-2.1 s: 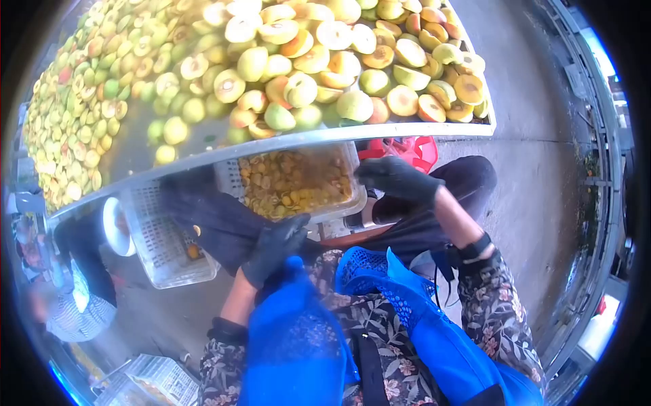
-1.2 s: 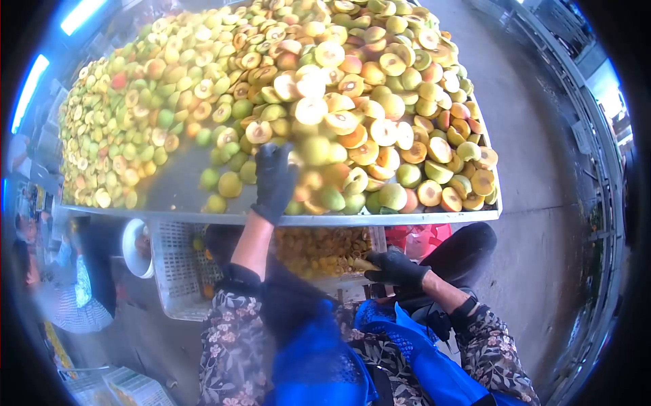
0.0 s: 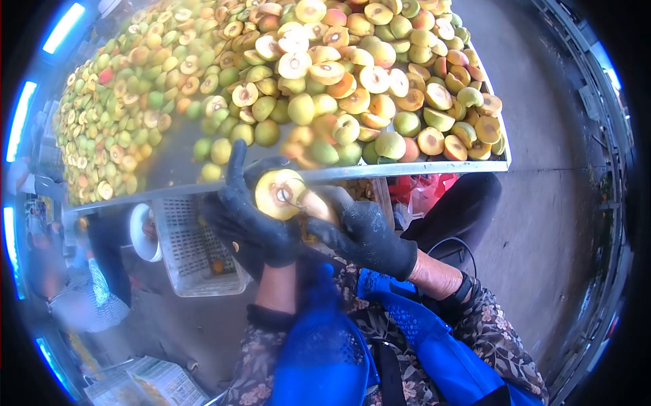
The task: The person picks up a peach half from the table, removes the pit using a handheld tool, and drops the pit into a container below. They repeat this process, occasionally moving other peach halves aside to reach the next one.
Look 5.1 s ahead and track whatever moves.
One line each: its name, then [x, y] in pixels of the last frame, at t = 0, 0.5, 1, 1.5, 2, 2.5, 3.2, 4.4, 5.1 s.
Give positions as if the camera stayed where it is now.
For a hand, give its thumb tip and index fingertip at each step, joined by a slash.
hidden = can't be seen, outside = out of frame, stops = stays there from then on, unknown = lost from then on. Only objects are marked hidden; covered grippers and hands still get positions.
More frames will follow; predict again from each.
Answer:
wooden-handled pitting tool: [313, 204] [319, 214] [320, 211] [331, 219] [332, 208] [328, 208] [356, 202] [377, 195] [360, 212]
peach half: [279, 194] [291, 198] [298, 191] [303, 193] [300, 179] [272, 170] [283, 172] [268, 185] hidden
left hand: [294, 176]/[252, 163] [298, 182]/[266, 160] [249, 188]/[287, 143] [286, 159]/[324, 159] [311, 191]/[269, 141] [239, 164]/[271, 141] [253, 160]/[282, 144] [238, 179]/[262, 163] [227, 156]/[214, 136]
right hand: [315, 229]/[315, 190] [316, 238]/[309, 204] [318, 235]/[317, 225] [328, 237]/[326, 227] [337, 234]/[339, 234] [347, 220]/[351, 215] [360, 214]/[365, 204] [386, 205]/[391, 198] [369, 232]/[367, 216]

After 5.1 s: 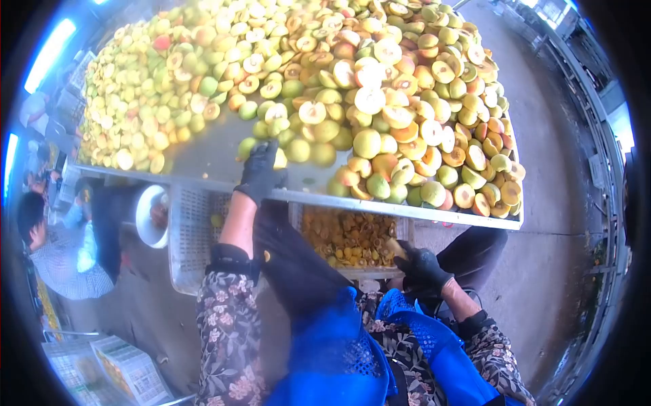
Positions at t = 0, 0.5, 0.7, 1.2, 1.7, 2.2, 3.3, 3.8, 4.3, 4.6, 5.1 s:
wooden-handled pitting tool: [395, 248] [379, 228] [390, 234] [390, 238] [391, 231] [381, 246] [384, 247] [389, 254] [401, 177] [400, 192] [402, 227]
peach half: [277, 158] [311, 195] [341, 208] [379, 217] [385, 211] [373, 232] [310, 211] hidden hidden hidden hidden
peach half: [312, 112] [312, 112] [312, 112] [312, 112] [312, 112] [312, 112] [312, 112] [312, 112] [344, 171] [369, 202] [374, 211]
left hand: [282, 166]/[274, 143] [325, 188]/[307, 170] [357, 209]/[310, 172] [401, 207]/[388, 188] [401, 190]/[397, 172] [385, 217]/[370, 178] [285, 190]/[306, 171] [312, 114]/[301, 93] [351, 173]/[338, 145] [376, 198]/[368, 169] [380, 199]/[380, 175]
right hand: [399, 266]/[399, 252] [372, 248]/[376, 214] [387, 256]/[392, 221] [389, 260]/[385, 232] [389, 246]/[377, 238] [378, 265]/[374, 253] [383, 256]/[385, 253] [391, 264]/[397, 257] [390, 192]/[394, 183] [389, 204]/[397, 190] [394, 236]/[400, 221]

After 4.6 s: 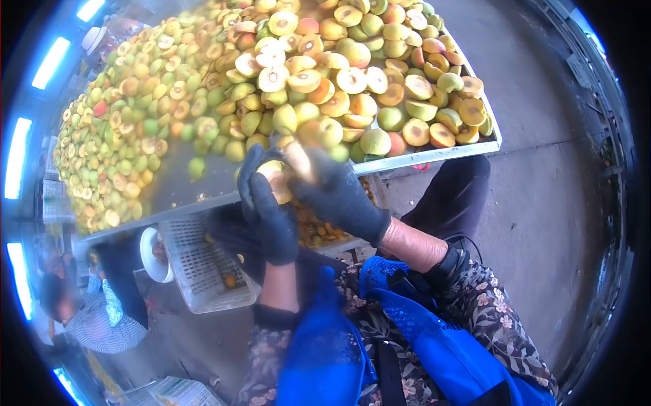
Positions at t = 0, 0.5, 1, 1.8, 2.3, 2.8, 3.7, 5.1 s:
wooden-handled pitting tool: [298, 160] [313, 195] [318, 190] [303, 218] [310, 229] [315, 229] [359, 219] [299, 211]
peach half: [275, 182] [288, 190] [273, 197] [285, 206] [290, 216] [303, 216] [204, 243] hidden
peach half: hidden hidden hidden hidden hidden hidden [244, 177] [268, 200]
left hand: [264, 178]/[255, 151] [273, 177]/[273, 152] [293, 179]/[251, 159] [289, 190]/[279, 177] [285, 192]/[269, 178] [285, 184]/[307, 191] [192, 235]/[193, 226] [282, 190]/[247, 164]
right hand: [288, 177]/[295, 159] [308, 207]/[306, 190] [309, 207]/[311, 188] [303, 234]/[308, 220] [304, 247]/[301, 244] [311, 239]/[311, 250] [368, 230]/[374, 224] [302, 236]/[292, 197]

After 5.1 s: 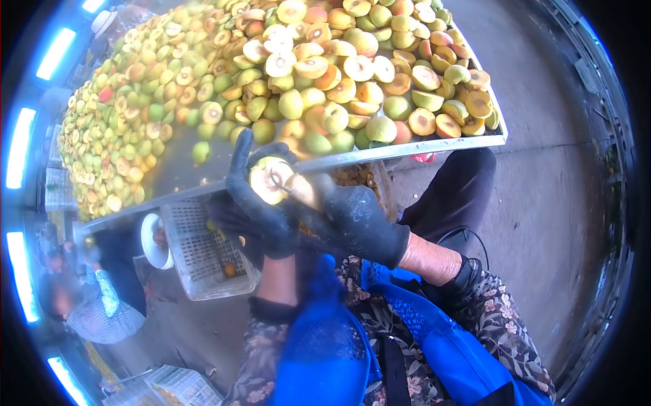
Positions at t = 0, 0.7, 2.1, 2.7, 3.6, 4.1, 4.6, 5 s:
wooden-handled pitting tool: [301, 190] [301, 193] [316, 200] [338, 194] [348, 204] [344, 133] [324, 141] [300, 196]
peach half: [271, 180] [274, 178] [282, 180] [250, 192] hidden hidden hidden hidden
peach half: [201, 152] [201, 152] [201, 152] [201, 152] [201, 145] [299, 131] [294, 149] [271, 181]
left hand: [285, 165]/[250, 138] [284, 166]/[276, 146] [254, 165]/[276, 138] [208, 185]/[231, 160] [189, 150]/[190, 140] [285, 132]/[282, 121] [285, 152]/[273, 129] [246, 171]/[244, 138]
right hand: [304, 216]/[295, 174] [303, 218]/[302, 197] [324, 218]/[312, 199] [351, 205]/[352, 197] [350, 217]/[356, 204] [335, 147]/[337, 148] [315, 158]/[312, 163] [307, 222]/[287, 184]

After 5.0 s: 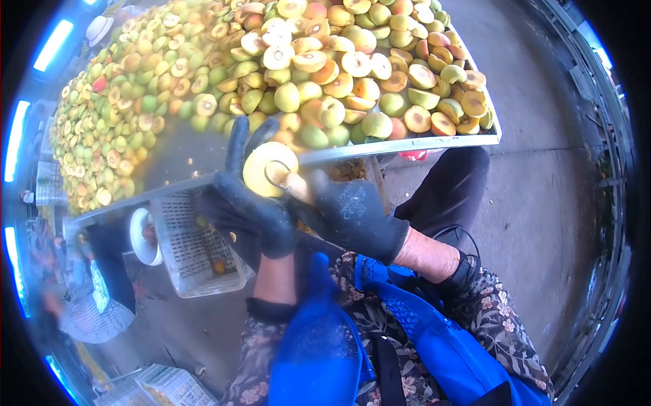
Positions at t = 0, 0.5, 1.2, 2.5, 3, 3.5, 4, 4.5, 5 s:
wooden-handled pitting tool: [297, 187] [300, 199] [319, 203] [310, 180] [305, 163] [297, 193] [289, 201] [299, 195] [299, 207]
peach half: [270, 170] [277, 175] [304, 172] hidden hidden hidden hidden hidden hidden
peach half: hidden hidden hidden [233, 152] [286, 181] [265, 183] [270, 190] [285, 182] [293, 191]
left hand: [244, 157]/[242, 125] [229, 173]/[274, 137] [327, 160]/[280, 144] [249, 149]/[205, 134] [294, 173]/[253, 144] [277, 167]/[220, 155] [257, 170]/[239, 146] [235, 156]/[274, 130] [266, 147]/[303, 145]
right hand: [303, 214]/[285, 173] [298, 221]/[302, 206] [330, 231]/[336, 239] [313, 198]/[322, 184] [298, 186]/[309, 151] [310, 212]/[295, 187] [308, 220]/[309, 209] [313, 214]/[317, 198] [312, 224]/[309, 203]

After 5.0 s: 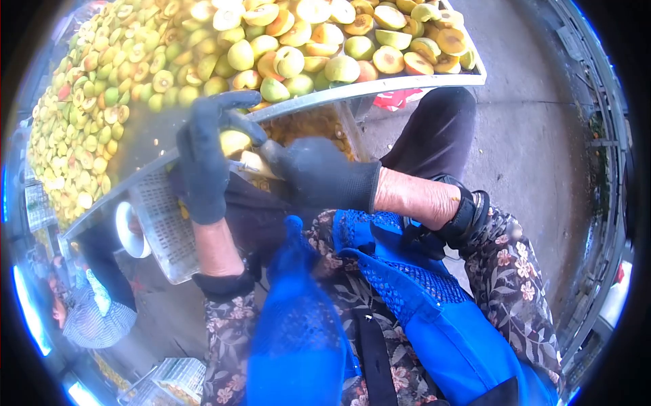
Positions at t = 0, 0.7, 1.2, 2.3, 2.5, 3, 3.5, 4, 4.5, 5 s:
wooden-handled pitting tool: [254, 164] [309, 152] [340, 166] [243, 104] [248, 128] [244, 143] [244, 142] [250, 142] [263, 133] [253, 153]
peach half: [234, 144] [212, 141] hidden hidden hidden hidden hidden hidden hidden hidden
peach half: hidden hidden [179, 93] [215, 118] [209, 127] [219, 132] [219, 124] [226, 126] [241, 120] [230, 136]
left hand: [192, 99]/[244, 92] [202, 122]/[186, 118] [137, 158]/[130, 150] [195, 132]/[191, 107] [205, 119]/[188, 98] [228, 107]/[191, 102] [225, 102]/[204, 92] [230, 111]/[218, 102] [234, 103]/[230, 92] [180, 101]/[236, 111]
right hand: [272, 182]/[266, 159] [319, 161]/[329, 155] [347, 178]/[352, 166] [235, 130]/[239, 131] [251, 153]/[251, 119] [257, 171]/[266, 150] [255, 161]/[248, 151] [249, 165]/[250, 161] [272, 156]/[281, 146] [267, 180]/[270, 164]

